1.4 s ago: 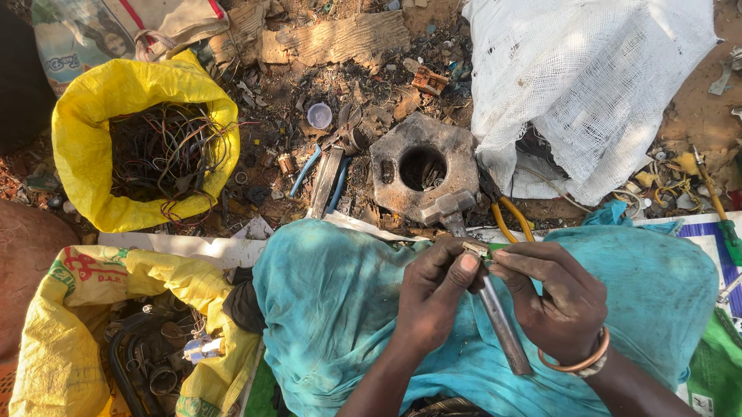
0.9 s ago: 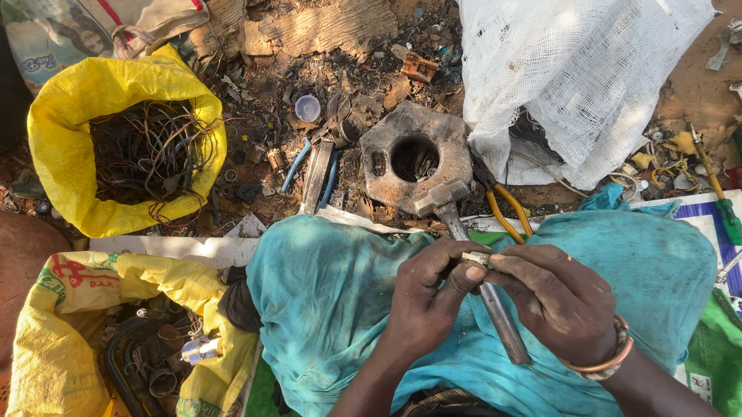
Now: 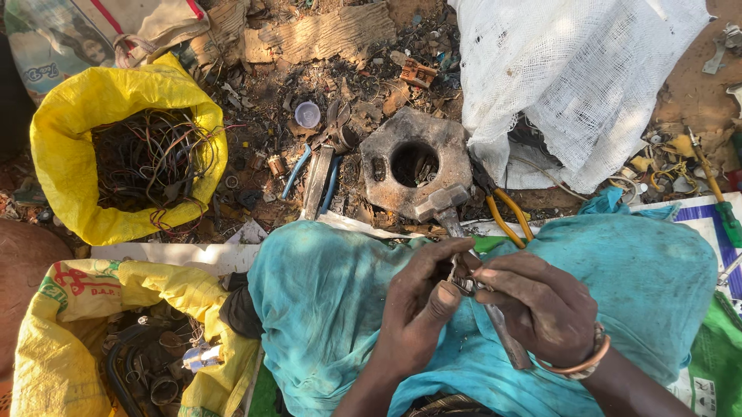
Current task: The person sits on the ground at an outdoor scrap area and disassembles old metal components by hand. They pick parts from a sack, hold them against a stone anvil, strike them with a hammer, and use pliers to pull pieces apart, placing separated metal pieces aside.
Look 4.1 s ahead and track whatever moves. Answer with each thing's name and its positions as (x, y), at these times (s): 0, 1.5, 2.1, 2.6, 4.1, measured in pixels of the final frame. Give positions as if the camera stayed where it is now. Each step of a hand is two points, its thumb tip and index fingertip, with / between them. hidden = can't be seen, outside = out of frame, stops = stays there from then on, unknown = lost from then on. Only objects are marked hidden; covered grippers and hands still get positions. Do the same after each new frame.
small brass-colored metal component: (461, 276) (491, 309) (482, 187) (474, 180) (485, 179)
left hand: (456, 288)/(468, 241) (488, 335)/(495, 308) (480, 190)/(480, 198) (467, 170)/(473, 170) (475, 180)/(494, 177)
right hand: (478, 291)/(492, 269) (508, 327)/(518, 301) (492, 213)/(509, 201) (482, 194)/(488, 204) (485, 214)/(499, 197)

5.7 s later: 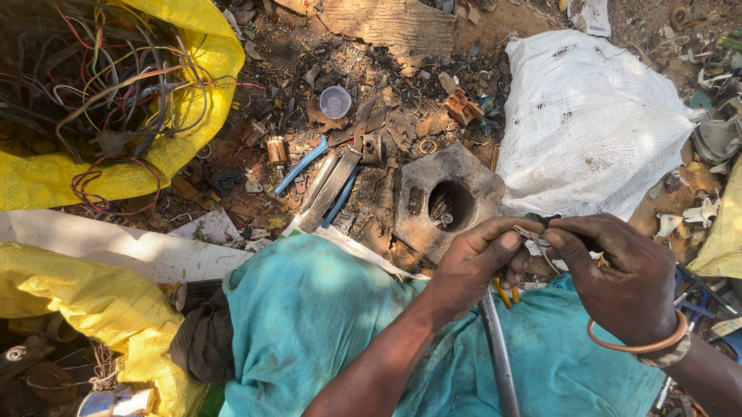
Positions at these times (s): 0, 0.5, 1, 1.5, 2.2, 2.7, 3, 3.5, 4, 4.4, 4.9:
small brass-colored metal component: (530, 236) (512, 225) (503, 219) (496, 220) (491, 234) (499, 224) (509, 230) (548, 242) (552, 257) (501, 207) (468, 189)
left hand: (512, 240)/(537, 233) (509, 232)/(521, 221) (491, 213)/(519, 223) (480, 216)/(507, 217) (489, 204)/(499, 226) (507, 239)/(508, 221) (494, 245)/(502, 220) (548, 247)/(555, 244) (558, 280)/(558, 267) (510, 223)/(516, 216) (479, 197)/(476, 190)
right hand: (552, 235)/(560, 225) (534, 212)/(526, 211) (526, 211)/(531, 216) (508, 217)/(483, 210) (509, 227)/(505, 228) (519, 228)/(519, 245) (527, 238)/(524, 267) (549, 290)/(576, 263) (602, 303)/(585, 271) (555, 262)/(557, 242) (436, 341)/(464, 341)

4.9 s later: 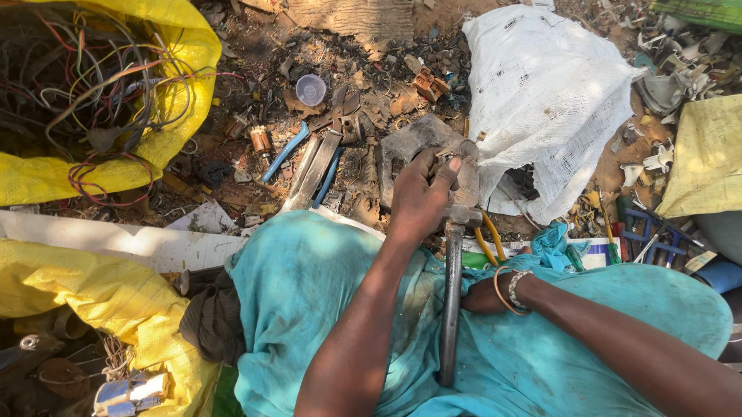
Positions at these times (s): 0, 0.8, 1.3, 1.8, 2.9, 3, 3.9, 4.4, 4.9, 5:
small brass-colored metal component: (445, 159) (441, 159) (464, 188) (472, 200) (444, 189) (443, 185) (469, 208) (485, 206) (492, 219) (496, 224)
left hand: (455, 163)/(453, 159) (453, 163)/(449, 161) (475, 195)/(474, 195) (480, 208)/(484, 213) (440, 186)/(459, 179) (441, 180)/(462, 183) (450, 217)/(473, 194) (485, 215)/(489, 214) (495, 230)/(507, 218) (494, 240)/(511, 218)
right hand: (435, 309)/(462, 308) (405, 322)/(409, 309) (514, 228)/(534, 194) (518, 227)/(500, 189) (461, 206)/(441, 209) (464, 208)/(445, 214) (498, 233)/(508, 262) (519, 236)/(498, 197) (531, 240)/(518, 222) (538, 248)/(521, 232)

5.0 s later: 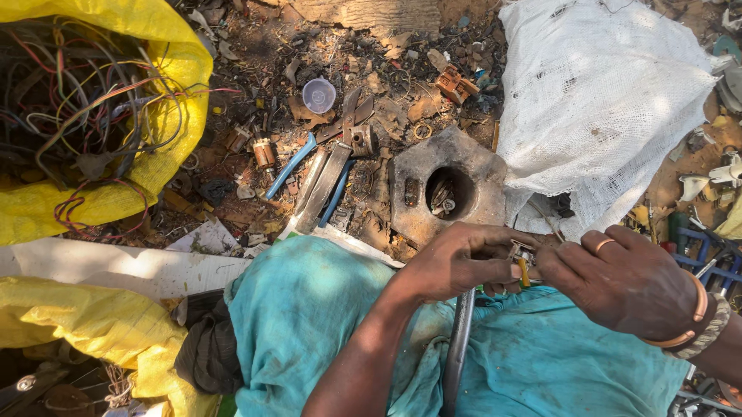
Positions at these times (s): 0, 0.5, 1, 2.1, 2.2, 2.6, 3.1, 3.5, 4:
small brass-colored metal component: (522, 251) (529, 239) (537, 226) (539, 236) (538, 232) (545, 251) (430, 181) (459, 201) (469, 200)
left hand: (517, 276)/(540, 247) (527, 252)/(544, 234) (526, 240)/(527, 222) (532, 245)/(535, 236) (529, 243)/(531, 227) (531, 246)/(536, 248) (405, 163)/(437, 183) (443, 179)/(484, 194) (453, 186)/(497, 198)
right hand: (569, 279)/(550, 260) (557, 272)/(552, 241) (578, 257)/(575, 225) (556, 243)/(558, 234) (560, 251)/(556, 236) (548, 278)/(553, 253) (547, 309)/(557, 304) (559, 284)/(545, 261) (549, 296)/(524, 268)

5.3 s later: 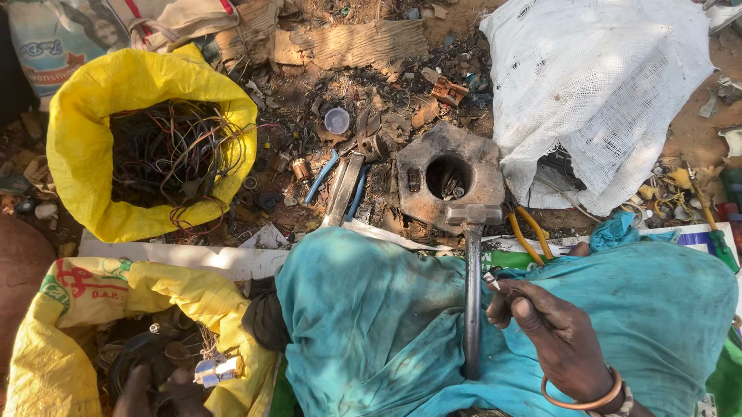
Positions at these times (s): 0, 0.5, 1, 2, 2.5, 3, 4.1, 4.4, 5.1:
tiny silver metal terminal: (490, 279) (501, 291) (497, 294) (494, 303) (476, 286) (458, 270) hidden hidden hidden
left hand: (163, 361)/(135, 353) (498, 300)/(500, 285) (507, 312)/(504, 282) (490, 310)/(496, 306) (450, 267)/(435, 242) (464, 278)/(467, 262) (404, 185)/(389, 160) (366, 147)/(356, 137) (322, 166)/(317, 161)
right hand: (520, 306)/(497, 285) (517, 322)/(522, 289) (515, 328)/(508, 306) (505, 327)/(511, 310) (546, 313)/(508, 317) (534, 286)/(520, 277) (529, 303)/(523, 295) (496, 348)/(490, 337) (396, 167)/(386, 132)

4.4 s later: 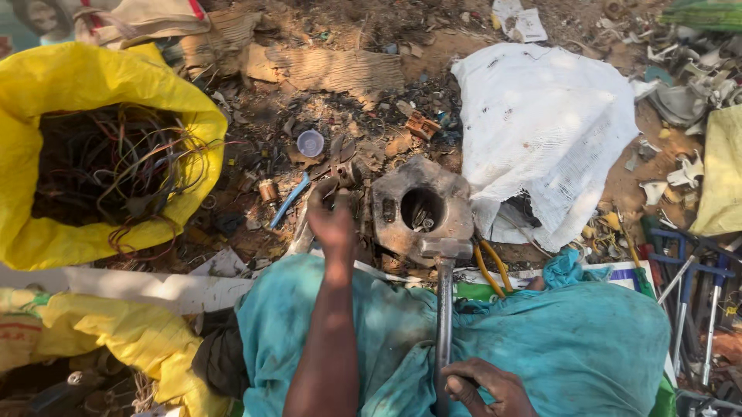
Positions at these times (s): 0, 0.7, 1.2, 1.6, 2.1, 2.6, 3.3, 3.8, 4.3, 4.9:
grooved hollow metal cylinder: (351, 174) (350, 176) (386, 189) (435, 211) (463, 210) (427, 204) (425, 206) (428, 205) (456, 220) (482, 234)
left hand: (339, 172)/(329, 161) (289, 188)/(283, 182) (374, 175)/(385, 167) (426, 236)/(428, 194) (381, 184)/(380, 177) (425, 221)/(418, 190) (424, 228)/(425, 190) (423, 222)/(424, 202) (441, 236)/(433, 226) (456, 244)/(450, 240)
right hand: (456, 379)/(450, 367) (366, 194)/(359, 159) (398, 208)/(405, 175) (461, 216)/(448, 196) (444, 217)/(451, 199) (446, 201)/(445, 198) (455, 205)/(450, 203) (450, 199)/(456, 190) (477, 219)/(448, 211) (495, 249)/(464, 219)

